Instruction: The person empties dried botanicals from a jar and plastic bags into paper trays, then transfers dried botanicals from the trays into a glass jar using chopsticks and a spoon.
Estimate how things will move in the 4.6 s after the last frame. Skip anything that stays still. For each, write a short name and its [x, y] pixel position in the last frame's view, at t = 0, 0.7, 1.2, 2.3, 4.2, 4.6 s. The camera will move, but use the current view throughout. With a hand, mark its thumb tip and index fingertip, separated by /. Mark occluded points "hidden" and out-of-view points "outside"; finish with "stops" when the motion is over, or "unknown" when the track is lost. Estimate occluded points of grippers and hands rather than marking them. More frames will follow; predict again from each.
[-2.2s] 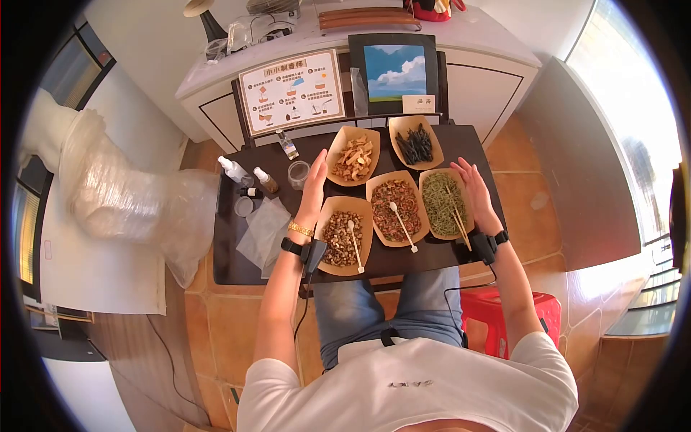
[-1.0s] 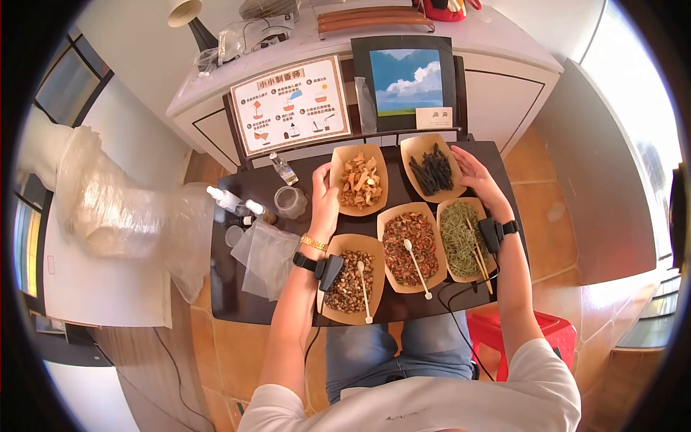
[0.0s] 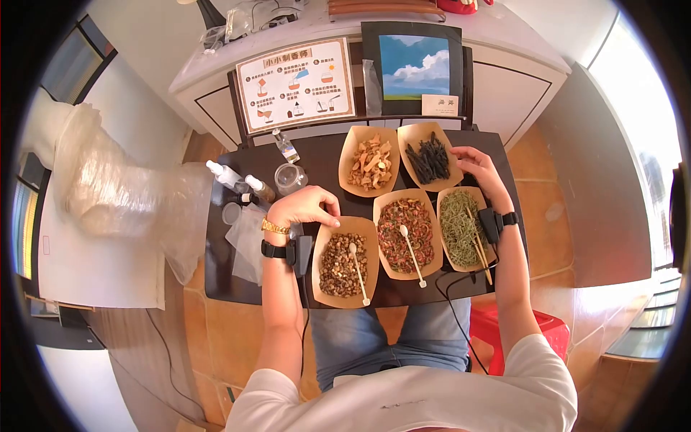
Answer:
paper tray of brown and cream bits: [344, 261] [342, 243] stops
left hand: [335, 227]/[333, 219] [335, 166]/[326, 178] [301, 145]/[335, 141] [313, 148]/[339, 147] stops
right hand: [459, 162]/[451, 151] [459, 160]/[452, 153] [474, 147]/[453, 139] [474, 147]/[455, 137] [500, 138]/[467, 133] [495, 137]/[461, 135]

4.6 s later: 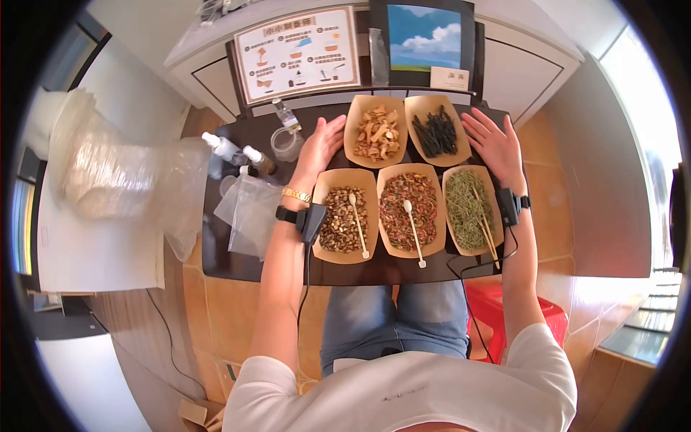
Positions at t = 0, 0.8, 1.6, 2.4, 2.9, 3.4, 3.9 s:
left hand: [319, 116]/[344, 117] [334, 126]/[346, 122] [337, 128]/[343, 120] unknown
right hand: [506, 114]/[471, 110] [497, 117]/[464, 116] [500, 115]/[475, 118] [488, 157]/[481, 161] [479, 166]/[474, 165] [480, 156]/[475, 156] [488, 135]/[480, 139]

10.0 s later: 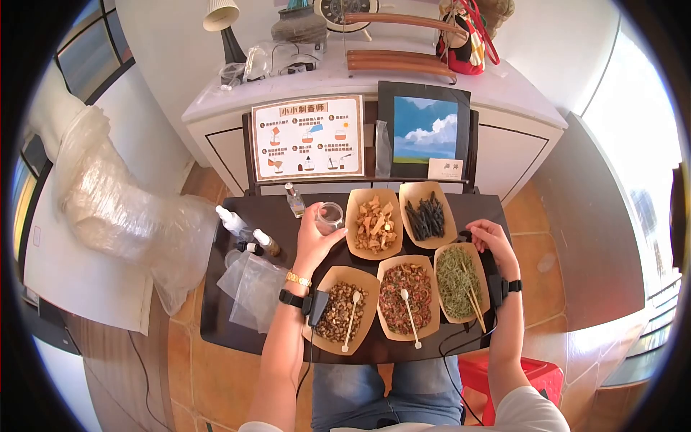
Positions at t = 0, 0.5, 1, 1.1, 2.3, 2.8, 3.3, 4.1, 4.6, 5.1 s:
pair of wooden chopsticks: [473, 297] [473, 297] [473, 297] [473, 297] [473, 297] [473, 297] [468, 286] [479, 278] [484, 272] [425, 238]

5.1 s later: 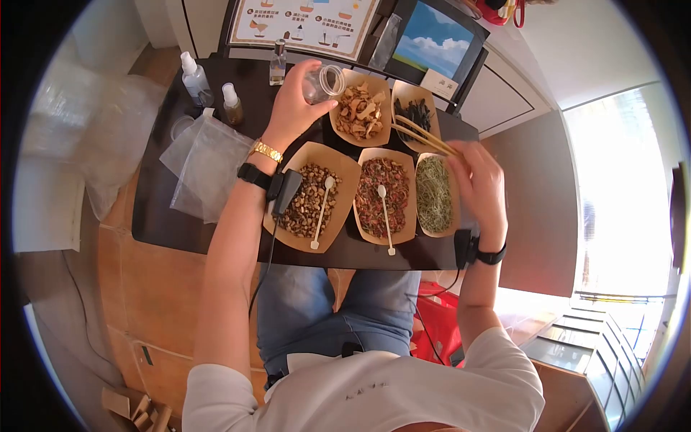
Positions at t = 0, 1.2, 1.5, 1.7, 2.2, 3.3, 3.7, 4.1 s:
pair of wooden chopsticks: [425, 136] [414, 101] [418, 97] [429, 90] [443, 96] [473, 119] [487, 124] [491, 165]
left hand: [333, 100]/[318, 63] [333, 103]/[314, 69] [325, 99]/[306, 66] [324, 103]/[303, 75] [327, 99]/[307, 66] [236, 186]/[208, 155] [240, 185]/[221, 155] [237, 184]/[221, 156]
right hand: [457, 155]/[457, 145] [436, 108]/[433, 103] [446, 107]/[443, 101] [455, 109]/[453, 99] [470, 115]/[467, 104] [507, 155]/[495, 126] [507, 160]/[507, 139] [507, 199]/[506, 181]

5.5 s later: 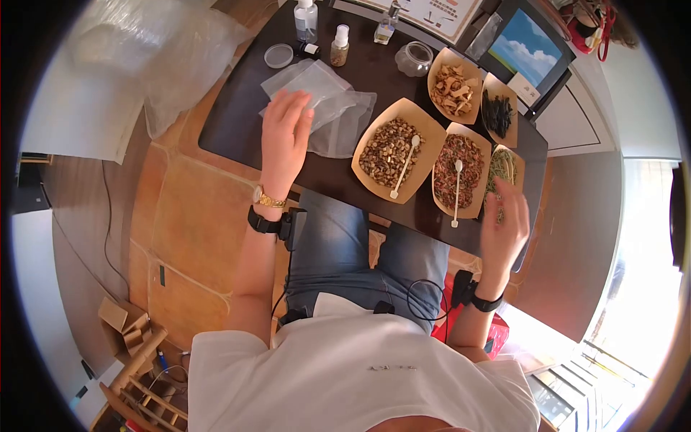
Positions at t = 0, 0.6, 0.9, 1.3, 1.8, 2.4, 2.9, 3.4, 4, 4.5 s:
small clear glass jar: [413, 59] [413, 59] [413, 59] [413, 59] [413, 59] [415, 60] [414, 58] [429, 51] [406, 62] [399, 52]
small white spoon: [405, 165] [405, 165] [405, 165] [405, 165] [405, 165] [405, 165] [410, 152] [432, 140] [436, 142] [443, 128]
clear plastic zip bag: [314, 95] [346, 98] [387, 105] [334, 93] [318, 98] [303, 88] stops
left hand: [309, 112]/[308, 95] [328, 119]/[339, 109] [373, 122]/[392, 115] [330, 121]/[343, 107] [324, 120]/[323, 102] [418, 81]/[417, 32] [415, 77]/[408, 33] [421, 64]/[437, 31] [407, 77]/[413, 45] [410, 72]/[400, 34]
right hand: [495, 194]/[499, 181] [441, 154]/[449, 137] [434, 137]/[449, 133] [459, 152]/[471, 141] [468, 160]/[474, 155] [408, 215]/[405, 199] [415, 195]/[408, 189] [434, 177]/[428, 167] [463, 140]/[462, 133] [469, 136]/[467, 130]

